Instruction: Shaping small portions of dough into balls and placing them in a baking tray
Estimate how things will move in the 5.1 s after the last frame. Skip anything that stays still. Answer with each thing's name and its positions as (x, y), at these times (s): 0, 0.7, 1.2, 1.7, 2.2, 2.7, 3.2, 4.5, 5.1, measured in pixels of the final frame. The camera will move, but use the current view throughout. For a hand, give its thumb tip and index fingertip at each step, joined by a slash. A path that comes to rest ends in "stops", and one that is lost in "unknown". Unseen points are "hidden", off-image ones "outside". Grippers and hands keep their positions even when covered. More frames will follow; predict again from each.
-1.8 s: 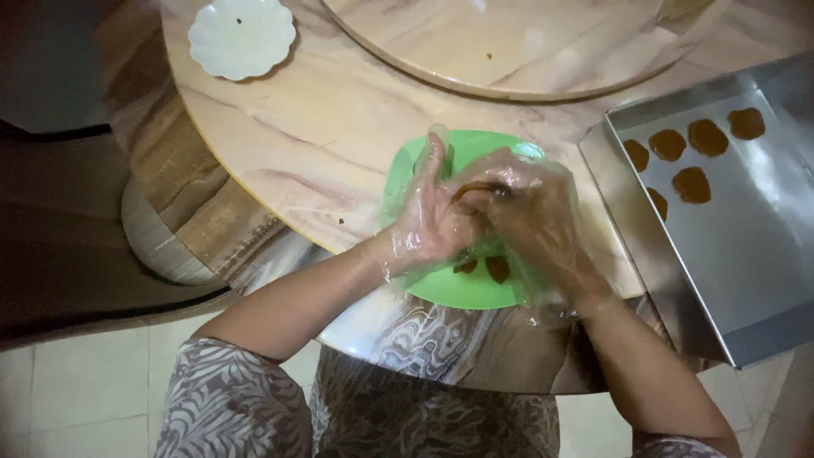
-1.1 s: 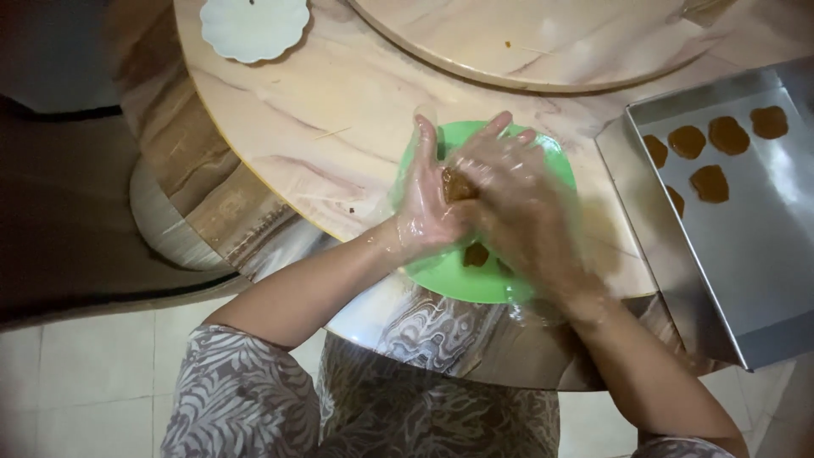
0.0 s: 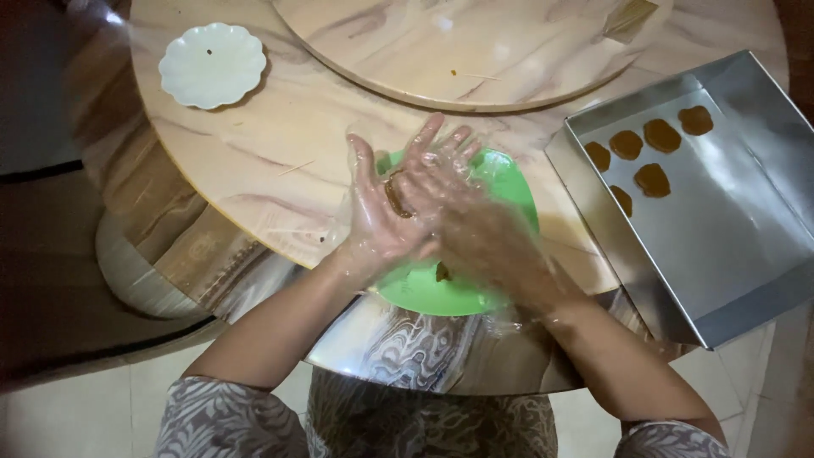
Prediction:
large brown dough disc: (401, 195) (434, 216) (411, 191) (418, 192) (433, 214) (439, 216) hidden (450, 185) (431, 203)
left hand: (343, 147)/(433, 115) (397, 149)/(480, 140) (356, 144)/(441, 126) (352, 142)/(444, 116) (379, 158)/(467, 147) (392, 144)/(455, 161) (351, 139)/(448, 117) (363, 158)/(435, 132) (350, 144)/(434, 117)
right hand: (406, 246)/(401, 200) (423, 220)/(429, 199) (435, 224)/(432, 213) (468, 229)/(442, 154) (421, 224)/(425, 182) (426, 211)/(439, 202) (402, 275)/(402, 205) (450, 193)/(464, 198) (398, 309)/(391, 222)

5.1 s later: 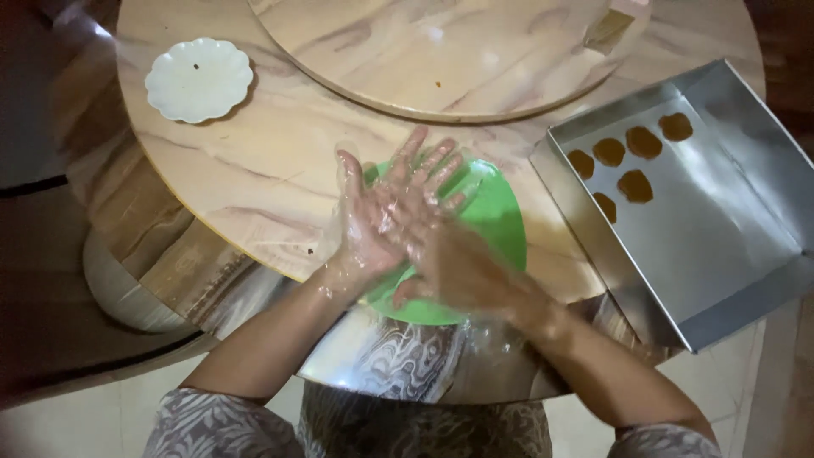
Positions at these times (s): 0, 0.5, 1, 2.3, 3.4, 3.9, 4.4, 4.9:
large brown dough disc: (417, 210) (401, 226) (420, 234) hidden (435, 201) (426, 209) (418, 216) (411, 223)
left hand: (335, 154)/(418, 125) (341, 145)/(426, 127) (362, 161)/(437, 157) (329, 148)/(410, 117) (360, 151)/(427, 151) (328, 141)/(416, 117) (321, 142)/(406, 112) (353, 160)/(433, 141)
right hand: (387, 318)/(378, 230) (396, 247)/(405, 210) (404, 243)/(420, 219) (403, 254)/(383, 208) (422, 196)/(419, 199) (396, 296)/(411, 238) (386, 305)/(360, 213) (401, 225)/(414, 211)

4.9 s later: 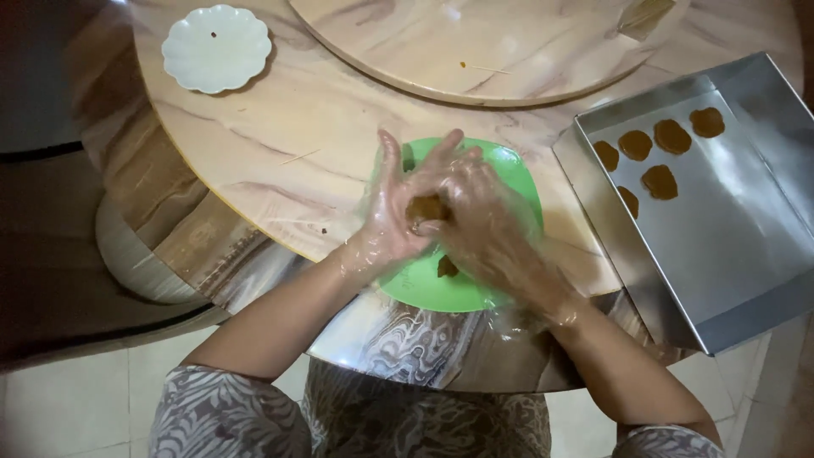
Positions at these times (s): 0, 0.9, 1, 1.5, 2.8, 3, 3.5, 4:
large brown dough disc: (427, 211) (412, 211) (410, 211) (411, 222) (428, 215) (426, 214) (422, 212) (417, 210)
left hand: (371, 144)/(456, 128) (361, 137)/(453, 118) (362, 132)/(461, 116) (388, 147)/(485, 153) (381, 139)/(453, 138) (363, 132)/(454, 117) (355, 130)/(449, 113) (373, 111)/(468, 117)
right hand: (418, 213)/(431, 199) (378, 212)/(395, 235) (388, 218)/(407, 245) (421, 232)/(414, 212) (428, 206)/(439, 194) (456, 187)/(456, 166) (426, 285)/(407, 208) (403, 241)/(393, 186)

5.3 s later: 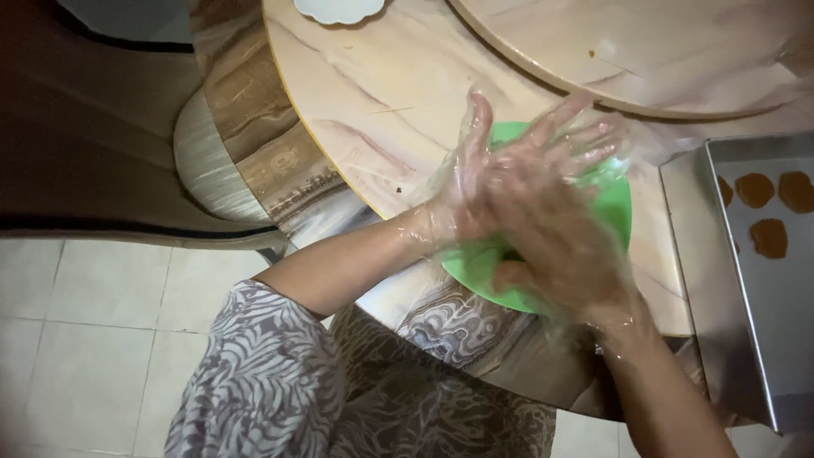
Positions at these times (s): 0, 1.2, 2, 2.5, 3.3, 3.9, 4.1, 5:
large brown dough disc: hidden (517, 169) (520, 186) (519, 191) outside outside outside outside
small brown dough piece: (546, 274) (546, 274) (546, 274) (546, 274) (546, 274) (546, 274) (546, 274) (529, 270)
left hand: (470, 87)/(584, 92) (491, 98)/(582, 109) (491, 106)/(585, 105) (477, 104)/(565, 111) (389, 31)/(480, 21) (438, 31)/(499, 13) (446, 35)/(503, 14) (413, 64)/(493, 67)
right hand: (486, 281)/(471, 194) (557, 213)/(559, 187) (548, 194)/(560, 170) (527, 191)/(528, 176) outside outside outside (537, 288)/(511, 267)

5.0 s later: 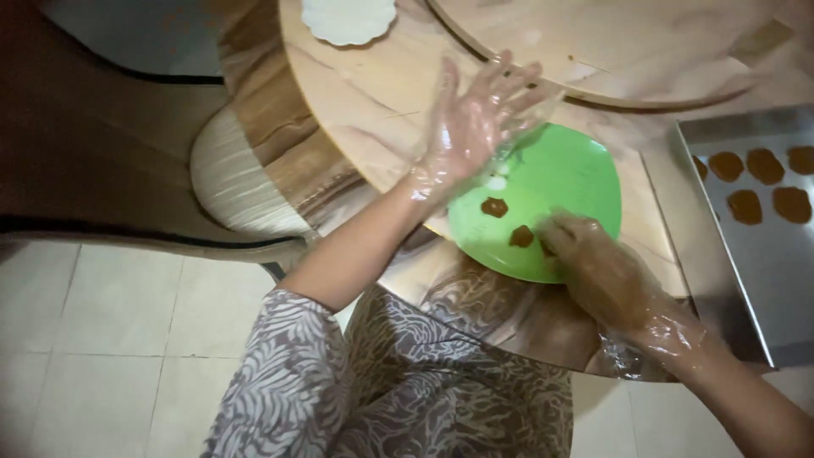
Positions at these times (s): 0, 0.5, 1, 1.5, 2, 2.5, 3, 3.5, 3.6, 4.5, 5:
small brown dough piece: (548, 246) (594, 177) (568, 144) (558, 149) (549, 154) (540, 164) (532, 173) (525, 182) (527, 184) hidden hidden
left hand: (445, 59)/(515, 56) (481, 58)/(550, 58) (520, 91)/(592, 98) (538, 81)/(627, 83) (526, 91)/(600, 102) (517, 90)/(606, 83) (530, 105)/(611, 115) (504, 108)/(572, 119) (508, 111)/(578, 114) (522, 80)/(603, 97) (512, 114)/(586, 120)
right hand: (559, 254)/(535, 238) (588, 190)/(583, 188) (590, 136)/(580, 127) (573, 148)/(564, 132) (562, 146)/(560, 136) (546, 168)/(544, 159) (574, 169)/(575, 169) (540, 183)/(535, 171) (528, 191)/(537, 170) (555, 170)/(552, 165) (546, 177)/(548, 166)

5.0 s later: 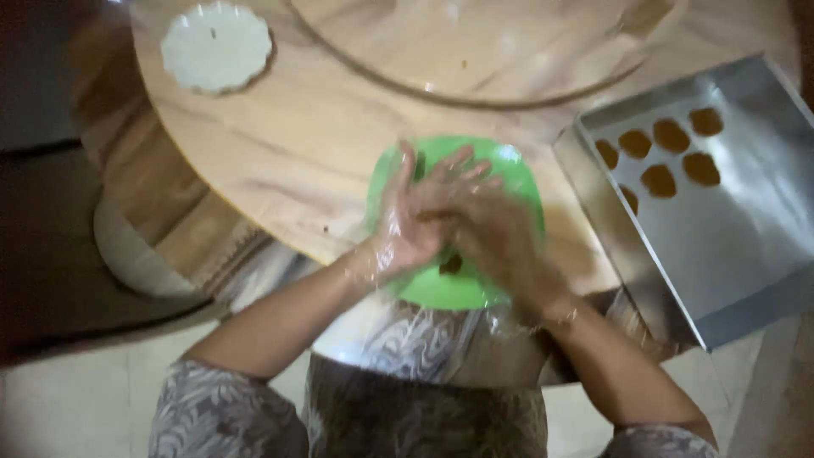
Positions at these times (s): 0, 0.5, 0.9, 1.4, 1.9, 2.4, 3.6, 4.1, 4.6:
small brown dough piece: hidden hidden (436, 218) (426, 220) (416, 223) (446, 194) (426, 186) (425, 208) hidden
left hand: (392, 153)/(468, 145) (381, 139)/(462, 131) (393, 141)/(470, 142) (406, 145)/(489, 149) (380, 142)/(455, 141) (402, 151)/(476, 151) (397, 142)/(483, 139) (375, 152)/(468, 136) (389, 137)/(470, 131)
right hand: (434, 223)/(434, 211) (434, 230)/(429, 220) (429, 223)/(431, 204) (447, 206)/(448, 199) (418, 227)/(421, 192) (439, 195)/(450, 190) (427, 220)/(424, 204) (430, 209)/(424, 193) (424, 228)/(415, 205)

